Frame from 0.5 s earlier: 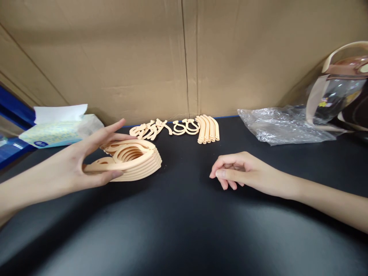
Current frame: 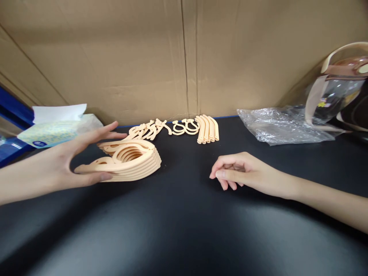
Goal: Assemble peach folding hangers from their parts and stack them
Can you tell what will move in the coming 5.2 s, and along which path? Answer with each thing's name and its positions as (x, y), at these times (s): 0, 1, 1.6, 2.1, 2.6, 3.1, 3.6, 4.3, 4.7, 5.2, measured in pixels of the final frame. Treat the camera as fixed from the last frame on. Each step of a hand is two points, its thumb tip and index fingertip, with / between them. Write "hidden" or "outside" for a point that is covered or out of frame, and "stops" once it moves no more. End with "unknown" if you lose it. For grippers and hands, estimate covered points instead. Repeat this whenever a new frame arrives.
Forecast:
bunch of curved peach hanger arms: (208, 129) (208, 129) (208, 129) (208, 129) (208, 129) (208, 129) (208, 129) (202, 128) (209, 127) (215, 124)
left hand: (113, 168)/(116, 124) (106, 166)/(107, 125) (104, 170)/(104, 124) (103, 167)/(103, 124) unknown
right hand: (211, 174)/(213, 183) (212, 176)/(214, 184) (212, 176)/(214, 184) (213, 175)/(214, 184) (211, 175)/(214, 184) (212, 173)/(214, 182) (213, 164)/(215, 172) (196, 129)/(202, 117) (204, 127)/(208, 117) (213, 116)/(224, 110)

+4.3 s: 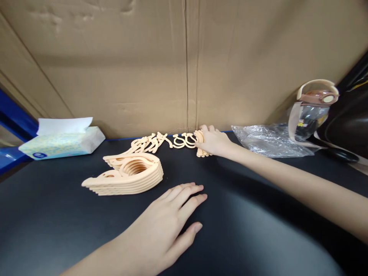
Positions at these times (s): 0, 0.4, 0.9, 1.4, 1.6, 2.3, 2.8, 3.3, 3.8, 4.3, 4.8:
bunch of curved peach hanger arms: (202, 143) (208, 143) (215, 142) stops
curved peach hanger arm: hidden hidden hidden hidden hidden (206, 150) (200, 172) stops
curved peach hanger arm: hidden hidden hidden hidden hidden (207, 146) (200, 167) stops
right hand: (195, 143)/(201, 133) (202, 142)/(206, 133) (211, 132)/(220, 127) (217, 137)/(219, 135) (217, 136)/(219, 133) (205, 149)/(190, 125) (202, 171)/(185, 159) (201, 171)/(204, 172) (197, 173)/(204, 172) (198, 142)/(197, 143) (198, 144)/(197, 145)

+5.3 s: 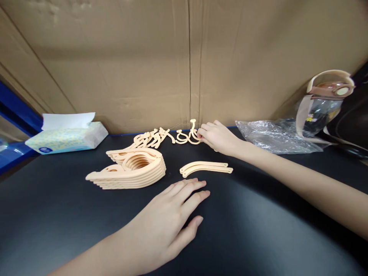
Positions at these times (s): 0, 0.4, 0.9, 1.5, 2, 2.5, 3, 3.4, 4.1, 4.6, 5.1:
peach hanger hook: (194, 133) (199, 145) (198, 219) (190, 209) (188, 209) (193, 210) (190, 209) (188, 209) stops
pair of wavy peach hanger joint pieces: (167, 134) (167, 134) (167, 134) (167, 134) (167, 134) (167, 134) (167, 134) (167, 134) (164, 135) (158, 136) (154, 137)
left hand: (197, 215)/(211, 196) (196, 212)/(208, 210) (185, 191)/(195, 188) (181, 187)/(189, 185) (179, 188)/(188, 186) (184, 193)/(180, 209) (185, 191)/(168, 218) (184, 193)/(166, 217) (182, 192)/(170, 215) stops
right hand: (200, 136)/(200, 139) (210, 154)/(211, 160) (217, 250)/(234, 242) (205, 222)/(221, 222) (197, 226)/(216, 230) (194, 205)/(208, 202) (178, 137)/(178, 138) (163, 136)/(164, 131) (160, 136)/(161, 131) (151, 134)/(154, 129) (150, 136)/(152, 130)

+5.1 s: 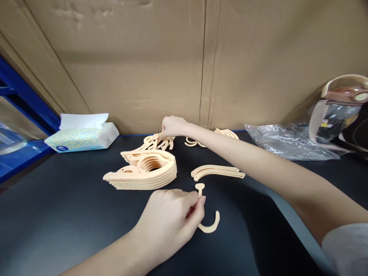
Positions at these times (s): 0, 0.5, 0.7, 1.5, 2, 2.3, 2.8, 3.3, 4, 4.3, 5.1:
peach hanger hook: (204, 214) (204, 214) (205, 214) (205, 214) (206, 213) (207, 213) (207, 211) (207, 210) (208, 210) (207, 210) (211, 211)
pair of wavy peach hanger joint pieces: (166, 138) (164, 139) (164, 138) (175, 126) (241, 161) (246, 166) (240, 187) (240, 196) (241, 194) (244, 194) (244, 194)
left hand: (198, 198)/(186, 221) (198, 197)/(186, 221) (198, 197)/(186, 220) (198, 197)/(185, 221) (201, 196)/(187, 218) (201, 195)/(187, 217) (203, 195)/(188, 218) (203, 196)/(189, 218) (204, 196)/(189, 218) (203, 197)/(188, 219) (217, 224)/(221, 227)
right hand: (160, 137)/(162, 132) (156, 137)/(158, 131) (155, 138)/(156, 132) (168, 121)/(175, 125) (230, 155)/(238, 160) (243, 167)/(248, 184) (239, 191)/(228, 185) (237, 202)/(236, 200) (234, 199)/(231, 189) (253, 180)/(243, 183) (259, 175)/(247, 182)

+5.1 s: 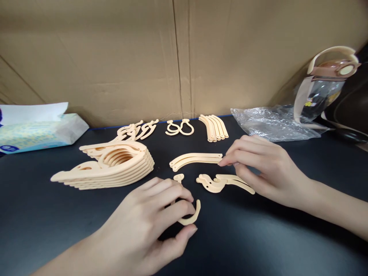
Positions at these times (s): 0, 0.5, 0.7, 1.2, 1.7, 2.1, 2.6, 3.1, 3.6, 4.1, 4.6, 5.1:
peach hanger hook: (184, 205) (184, 202) (180, 202) (186, 224) (187, 217) (187, 212) (185, 204) (182, 230) (215, 215) (219, 221) (213, 217) (212, 209)
left hand: (189, 218)/(194, 221) (188, 219)/(195, 226) (189, 227)/(196, 229) (189, 247)/(198, 243) (198, 243)/(183, 256) (191, 227)/(176, 225) (177, 212)/(171, 212) (163, 198)/(171, 210) (165, 198)/(172, 217) (194, 229)/(205, 208) (186, 220)/(199, 200) (187, 208)/(198, 186)
right hand: (235, 161)/(224, 170) (233, 161)/(221, 169) (232, 162)/(221, 170) (230, 171)/(219, 179) (229, 174)/(219, 183) (229, 175)/(219, 184) (229, 177)/(220, 185) (227, 183)/(218, 192) (216, 239)/(202, 236) (237, 274)/(224, 232) (222, 263)/(221, 259) (219, 264)/(209, 234)

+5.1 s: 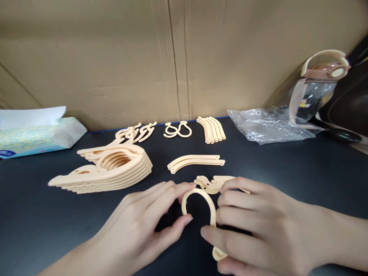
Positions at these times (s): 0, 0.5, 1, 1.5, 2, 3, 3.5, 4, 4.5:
curved peach hanger arm: (195, 162) (195, 162) (195, 162) (195, 162) (195, 162) (198, 161) (200, 160) (202, 174) (208, 195)
peach hanger hook: (208, 211) (209, 212) (207, 204) (207, 207) (219, 185) (224, 163) (230, 157) (232, 154) (224, 161)
left hand: (184, 210)/(194, 188) (184, 212)/(198, 186) (187, 209)/(189, 195) (183, 208)/(182, 205) (178, 199)/(176, 209) (176, 174)/(170, 173) (180, 164)/(177, 171) (176, 172)/(172, 176) (173, 169)/(181, 177)
right hand: (215, 264)/(206, 236) outside/(208, 212) (212, 263)/(210, 209) (209, 262)/(209, 211) (212, 240)/(219, 186) (216, 193)/(228, 171) (223, 185)/(229, 164) (228, 181)/(230, 162) (219, 188)/(222, 168)

